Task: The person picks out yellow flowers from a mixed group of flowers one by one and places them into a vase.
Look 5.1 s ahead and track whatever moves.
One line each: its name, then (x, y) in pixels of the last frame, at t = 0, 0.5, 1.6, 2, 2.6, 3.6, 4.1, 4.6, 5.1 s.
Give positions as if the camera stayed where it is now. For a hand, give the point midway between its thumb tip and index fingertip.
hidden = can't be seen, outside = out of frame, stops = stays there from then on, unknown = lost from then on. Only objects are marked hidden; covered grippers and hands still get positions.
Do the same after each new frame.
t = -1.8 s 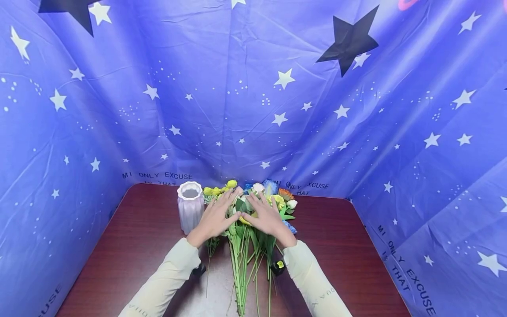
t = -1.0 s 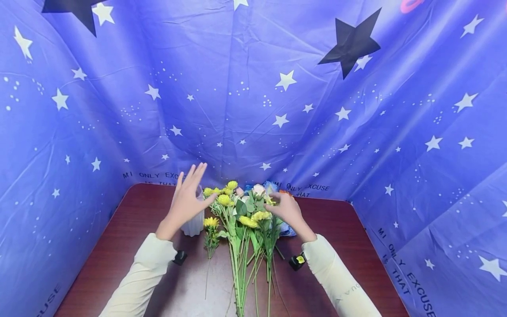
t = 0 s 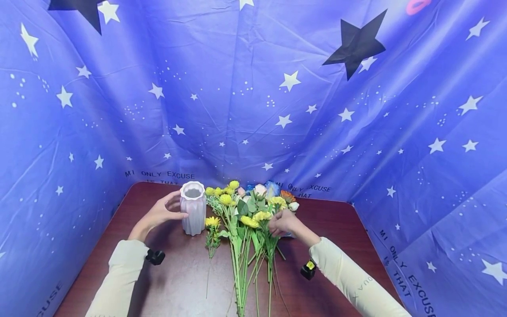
right hand: (276, 228) (276, 238) (274, 251) (275, 253) (273, 249) (271, 255) (273, 266) (275, 268) (273, 263)

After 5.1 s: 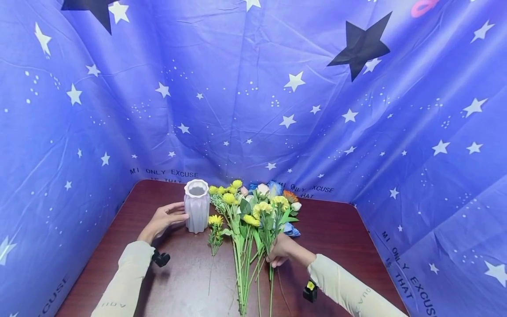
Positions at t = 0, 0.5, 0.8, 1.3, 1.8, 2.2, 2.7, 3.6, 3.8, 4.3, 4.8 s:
yellow carnation with leafy stem: (263, 209) (265, 205) (263, 194) (263, 166) (262, 136) (256, 121) (242, 109) (222, 111) (214, 117) (204, 125) (192, 128)
right hand: (275, 262) (274, 254) (274, 248) (271, 222) (261, 195) (249, 181) (232, 170) (209, 171) (205, 175) (199, 181) (196, 184)

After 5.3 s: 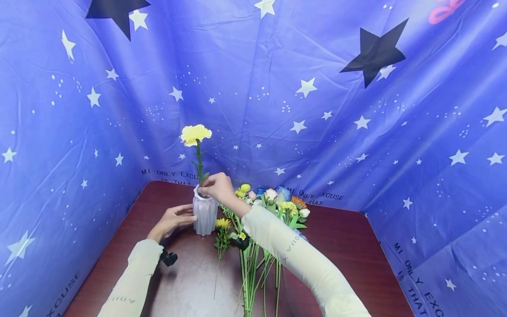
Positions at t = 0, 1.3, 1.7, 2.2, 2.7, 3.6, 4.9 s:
yellow carnation with leafy stem: (196, 135) (175, 139) (176, 140) (185, 141) (183, 144) (172, 156) (176, 156)

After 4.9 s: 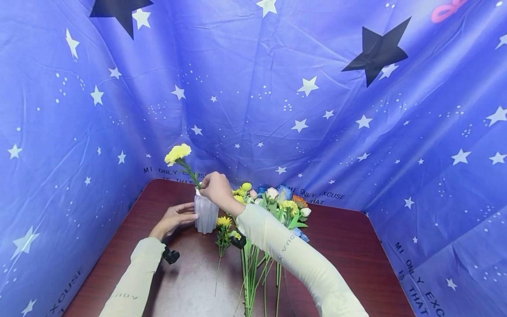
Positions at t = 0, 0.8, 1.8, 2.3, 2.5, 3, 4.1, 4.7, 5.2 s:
yellow carnation with leafy stem: (177, 154) (196, 174) (200, 181) stops
right hand: (207, 190) (215, 189) (231, 180) (241, 189) (243, 194) (249, 210) (262, 237) (260, 245) (258, 248)

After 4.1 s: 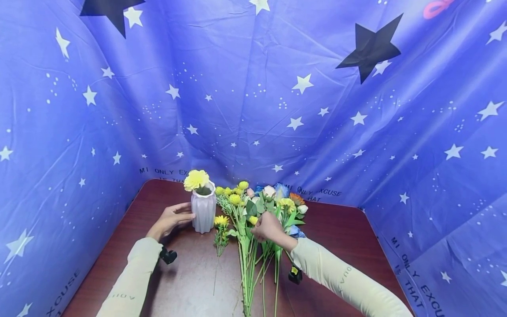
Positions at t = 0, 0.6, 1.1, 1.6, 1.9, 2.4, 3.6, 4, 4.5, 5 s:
yellow flat-headed flower with thin stem: (254, 220) (254, 220) (254, 220) (254, 220) (257, 221) (260, 217) (265, 200) (266, 199) stops
right hand: (259, 235) (257, 243) (256, 246) (256, 250) (256, 250) (257, 244) (261, 225) (262, 224) stops

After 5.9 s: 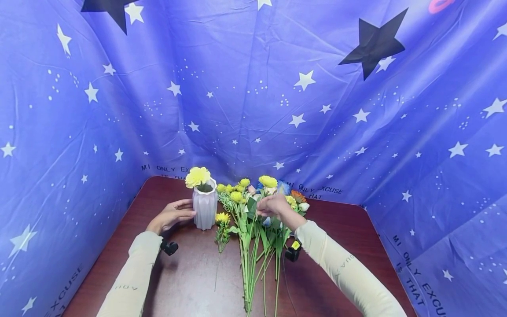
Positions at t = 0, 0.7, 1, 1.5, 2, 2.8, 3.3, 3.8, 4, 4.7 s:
yellow flat-headed flower with thin stem: (269, 182) (265, 160) (264, 152) (277, 132) (283, 125) (263, 128) (249, 132) (240, 134) (236, 135) (228, 137)
right hand: (265, 206) (260, 186) (257, 177) (261, 155) (261, 144) (246, 150) (237, 154) (230, 157) (227, 158) (223, 161)

